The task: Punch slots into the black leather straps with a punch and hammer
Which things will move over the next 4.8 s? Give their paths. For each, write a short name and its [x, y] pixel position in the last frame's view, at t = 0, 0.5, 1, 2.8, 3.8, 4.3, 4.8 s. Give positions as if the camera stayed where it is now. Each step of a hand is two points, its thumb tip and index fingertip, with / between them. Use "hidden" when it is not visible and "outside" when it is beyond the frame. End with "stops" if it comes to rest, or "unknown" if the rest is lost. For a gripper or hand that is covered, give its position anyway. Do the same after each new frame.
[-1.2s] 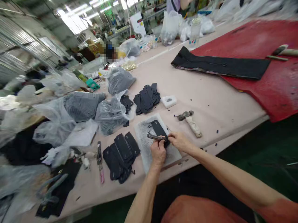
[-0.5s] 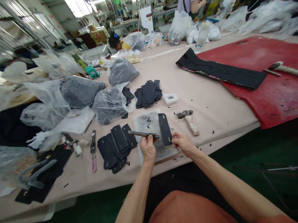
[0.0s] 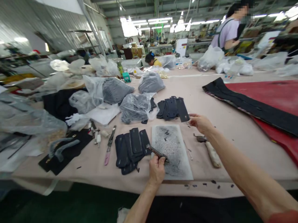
metal slot punch: [157, 153] [158, 157] [146, 157] outside outside outside outside
thin metal wire pick: hidden hidden hidden [132, 178] outside outside outside
left hand: [163, 158]/[165, 158] [163, 161]/[167, 159] [154, 159]/[155, 159] outside outside outside outside
right hand: [189, 121]/[189, 119] [142, 146]/[145, 138] [172, 128]/[171, 127] [123, 192]/[126, 185] outside outside outside

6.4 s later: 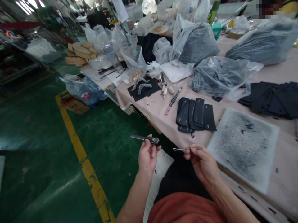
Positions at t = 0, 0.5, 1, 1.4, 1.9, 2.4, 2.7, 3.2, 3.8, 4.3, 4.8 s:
metal slot punch: [145, 139] [166, 135] [252, 141] outside outside outside outside outside [294, 136] [251, 132] [228, 132]
thin metal wire pick: [185, 149] hidden hidden hidden outside stops
left hand: [149, 139]/[151, 136] [163, 136]/[169, 133] [264, 157]/[260, 157] [293, 168]/[285, 166] [246, 147]/[253, 140] [244, 146]/[251, 140] [244, 146]/[250, 140] [250, 152]/[252, 142] [232, 168]/[241, 156] [241, 144]/[243, 140] [229, 142]/[234, 142]

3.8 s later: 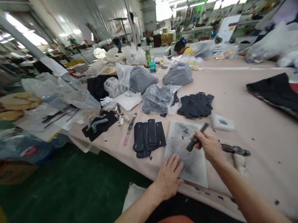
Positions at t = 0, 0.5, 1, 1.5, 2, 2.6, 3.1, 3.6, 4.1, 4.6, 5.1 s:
metal slot punch: [197, 137] [176, 144] [166, 150] [158, 158] [159, 152] [177, 146] [193, 141] [193, 142] [189, 139] [188, 139] [183, 136]
black leather strap: [160, 134] [160, 134] [160, 134] [159, 134] [197, 155] [200, 167] stops
left hand: [181, 181]/[183, 165] [175, 157]/[176, 153] [169, 159]/[172, 156] [162, 162]/[164, 161] [166, 158]/[167, 155] [186, 154]/[184, 150] [198, 147]/[200, 145] [199, 148]/[201, 147] [197, 145]/[197, 144] [196, 146]/[196, 144] [191, 141]/[190, 139]
right hand: [194, 130]/[193, 137] [173, 142]/[177, 151] [167, 140]/[168, 147] [158, 138]/[161, 132] [199, 152]/[200, 155] [206, 164]/[205, 160] [207, 167]/[204, 156] [205, 166]/[204, 155] [205, 166]/[206, 155] [204, 159]/[206, 150] [202, 153]/[202, 148]

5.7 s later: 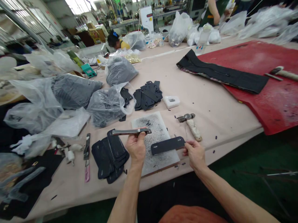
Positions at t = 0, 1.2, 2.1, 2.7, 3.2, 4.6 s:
metal slot punch: [132, 132] [156, 129] [155, 130] [162, 130] [161, 130] [164, 131]
ball-peen hammer with white wrapped handle: [192, 126] [192, 126] [192, 126] [192, 126] [192, 126] [182, 121]
black leather strap: [168, 146] [171, 149] [168, 149] [168, 150] [169, 150] [169, 154]
left hand: [145, 132]/[143, 129] [162, 133]/[162, 131] [162, 133]/[163, 131] [164, 133]/[166, 131] [164, 133]/[166, 132] [163, 134]/[165, 135]
right hand: [185, 143]/[186, 142] [177, 154]/[173, 142] [169, 148]/[168, 137] [169, 148]/[169, 136] [169, 149]/[169, 137] [198, 130]/[189, 109]

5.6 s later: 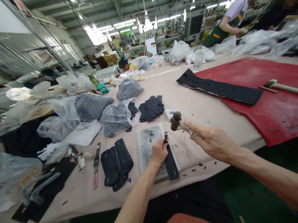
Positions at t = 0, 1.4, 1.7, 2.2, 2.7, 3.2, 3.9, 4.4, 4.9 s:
metal slot punch: [166, 138] [153, 142] [155, 141] [158, 142] [159, 145] [161, 146] [165, 146] [168, 145] [168, 147]
ball-peen hammer with white wrapped handle: [186, 127] [200, 134] stops
black leather strap: [171, 163] [164, 141] [165, 143] [165, 141] stops
left hand: [166, 144]/[168, 145] [159, 146]/[160, 145] [161, 146]/[162, 145] [164, 146]/[165, 144] [166, 148]/[166, 146] [167, 149]/[168, 146] [168, 149]/[170, 147] stops
right hand: [192, 137]/[184, 123] [165, 149]/[166, 137] [168, 142]/[166, 133] [170, 155]/[169, 142] stops

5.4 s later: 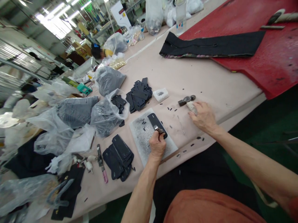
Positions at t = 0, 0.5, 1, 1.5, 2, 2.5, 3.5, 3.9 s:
metal slot punch: [159, 130] [162, 131] [160, 130] [161, 130] [160, 129] [161, 130] [145, 131] [143, 138]
ball-peen hammer with white wrapped handle: [192, 107] [193, 108] [186, 107] [159, 127] [162, 114] [175, 119] [192, 113] [192, 113]
black leather strap: [157, 125] [157, 125] [157, 125] [157, 125] [157, 125] [157, 125] [160, 129] [164, 128]
left hand: [161, 134]/[163, 133] [161, 135]/[163, 132] [161, 135]/[163, 132] [160, 134]/[162, 133] [161, 135]/[163, 133] [161, 134]/[163, 133] [153, 132]/[154, 132] [150, 138]/[152, 138]
right hand: [189, 113]/[191, 105] [192, 115]/[193, 114] [186, 116]/[185, 104] [174, 135]/[153, 124] [178, 128]/[157, 108] [182, 130]/[173, 113] [170, 135]/[167, 132] [171, 138]/[172, 137]

